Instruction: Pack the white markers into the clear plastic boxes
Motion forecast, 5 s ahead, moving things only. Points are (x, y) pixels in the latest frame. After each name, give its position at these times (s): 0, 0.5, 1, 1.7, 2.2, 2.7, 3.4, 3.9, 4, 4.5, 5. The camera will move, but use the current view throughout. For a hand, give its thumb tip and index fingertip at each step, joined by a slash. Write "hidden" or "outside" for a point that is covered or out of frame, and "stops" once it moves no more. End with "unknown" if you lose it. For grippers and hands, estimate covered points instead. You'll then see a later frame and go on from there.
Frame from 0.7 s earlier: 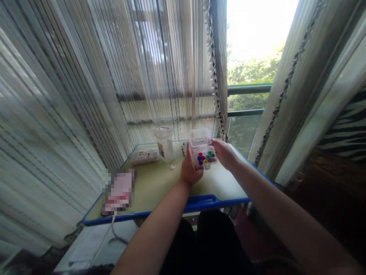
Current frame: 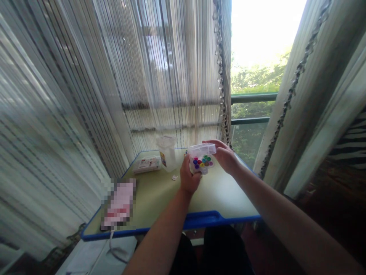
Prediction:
clear plastic box filled with markers: (201, 160) (195, 158) (195, 157) (195, 158) (197, 160) (199, 162) (198, 160) (169, 152) (161, 148) (124, 133) (135, 146)
left hand: (198, 171)/(194, 155) (194, 162)/(186, 141) (197, 152)/(194, 145) (194, 151)/(194, 143) (199, 170)/(193, 156) unknown
right hand: (214, 150)/(206, 143) (201, 145)/(196, 142) (203, 147)/(198, 142) (199, 152)/(199, 143) (199, 160)/(204, 146) (201, 159)/(207, 145) (201, 158)/(207, 143) (172, 146)/(177, 127) (162, 141)/(168, 121) (124, 128)/(128, 116) (133, 144)/(133, 137)

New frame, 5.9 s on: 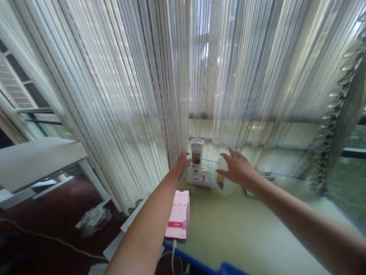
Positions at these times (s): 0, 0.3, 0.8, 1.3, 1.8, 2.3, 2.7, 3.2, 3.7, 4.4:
empty clear plastic box: (225, 175) (223, 175) (224, 179) (230, 192) (213, 201) (217, 198) (226, 198) (223, 215) (227, 211) (233, 215)
clear plastic lid: hidden hidden hidden hidden hidden hidden hidden (259, 230) (262, 191) (251, 182)
right hand: (218, 169)/(220, 153) (222, 172)/(221, 154) (226, 182)/(221, 163) (263, 194)/(262, 176) (241, 225)/(239, 199) (231, 219)/(230, 195) (239, 220)/(239, 196) (246, 213)/(236, 205) (261, 202)/(254, 180) (254, 197)/(236, 170)

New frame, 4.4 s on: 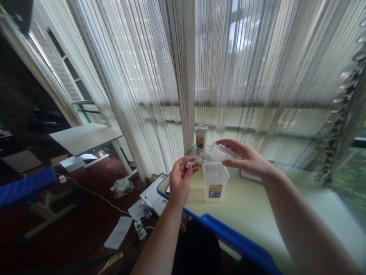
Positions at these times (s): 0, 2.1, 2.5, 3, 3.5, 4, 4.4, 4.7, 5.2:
clear plastic lid: (224, 152) hidden hidden (216, 167) (215, 167) (216, 168) (221, 168) (225, 169) (228, 169)
small white plastic latch: (190, 164) hidden hidden (198, 172) (198, 172) (199, 171) (204, 171) (207, 169) (209, 170)

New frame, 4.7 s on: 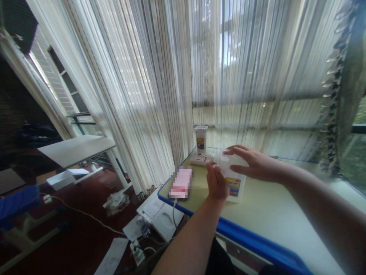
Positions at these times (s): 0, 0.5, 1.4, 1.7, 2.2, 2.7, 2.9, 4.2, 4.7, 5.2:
empty clear plastic box: (233, 182) (233, 182) (233, 182) (233, 182) (253, 168) (275, 175) (269, 167) (273, 170) (273, 170) (280, 176)
clear plastic lid: (233, 160) (238, 159) (237, 154) (237, 154) (259, 146) (281, 146) (276, 143) (243, 158) (238, 161) (233, 163)
small white plastic latch: (213, 164) (215, 166) (234, 166) (256, 165) (284, 164) (308, 161) (307, 161) (299, 159) (302, 158) (302, 166)
left hand: (216, 166)/(219, 166) (218, 164)/(218, 166) (233, 172)/(234, 163) (229, 162)/(219, 140) (257, 154)/(252, 144) (277, 154)/(272, 150) (274, 152)/(268, 144) (241, 165)/(236, 157) (261, 148)/(258, 133) (278, 169)/(276, 161)
right hand: (231, 167)/(223, 154) (236, 164)/(229, 150) (240, 177)/(233, 170) (273, 170)/(262, 161) (285, 165)/(280, 165) (306, 160)/(307, 156) (305, 161)/(305, 154) (304, 159)/(302, 156) (301, 160)/(310, 157) (301, 173)/(299, 169)

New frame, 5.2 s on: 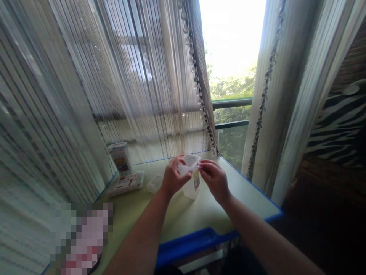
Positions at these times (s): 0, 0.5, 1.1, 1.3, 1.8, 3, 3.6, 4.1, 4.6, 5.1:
empty clear plastic box: (192, 177) (196, 181) (195, 187) (194, 185) (196, 187) (196, 181) (195, 180) (195, 187) (196, 188) (198, 188)
small white plastic latch: (199, 164) (200, 167) (199, 172) (200, 173) (201, 176) (204, 170) (203, 175) (203, 177) hidden hidden
left hand: (189, 172)/(187, 166) (195, 172)/(188, 170) (194, 175)/(187, 173) (195, 178)/(187, 174) (197, 180)/(187, 176) (195, 178)/(184, 175) (198, 180)/(188, 175) (198, 181)/(188, 177) (201, 185)/(192, 181) (202, 185)/(194, 181)
right hand: (200, 170)/(199, 167) (205, 171)/(201, 169) (205, 180)/(197, 174) (206, 181)/(198, 175) (207, 182)/(200, 179) (207, 171)/(207, 168) (204, 180)/(202, 172) (206, 177)/(203, 177) (207, 184)/(201, 181) (207, 181)/(202, 179)

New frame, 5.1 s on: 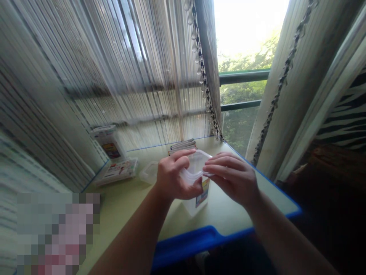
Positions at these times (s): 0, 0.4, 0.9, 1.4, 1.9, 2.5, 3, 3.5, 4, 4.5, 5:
empty clear plastic box: (196, 183) (191, 187) (193, 177) (193, 167) (182, 164) (178, 163) (176, 161) (186, 160) (188, 159) (189, 159) (185, 153)
white marker: hidden hidden hidden hidden hidden (194, 161) (218, 131) (198, 161) (190, 167) (195, 167) (218, 141)
left hand: (201, 179)/(191, 173) (195, 174)/(187, 172) (193, 169)/(182, 161) (189, 166)/(182, 149) (179, 165)/(169, 147) (176, 163)/(168, 150) (181, 169)/(171, 161) (188, 169)/(176, 152) (188, 167)/(178, 152) (190, 168)/(179, 153) (184, 165)/(173, 151)
right hand: (209, 175)/(201, 172) (209, 172)/(197, 166) (203, 166)/(203, 146) (194, 167)/(197, 142) (203, 165)/(195, 149) (195, 165)/(194, 159) (227, 142)/(227, 140) (201, 166)/(205, 162) (191, 175)/(187, 162) (193, 171)/(190, 168) (231, 148)/(233, 144)

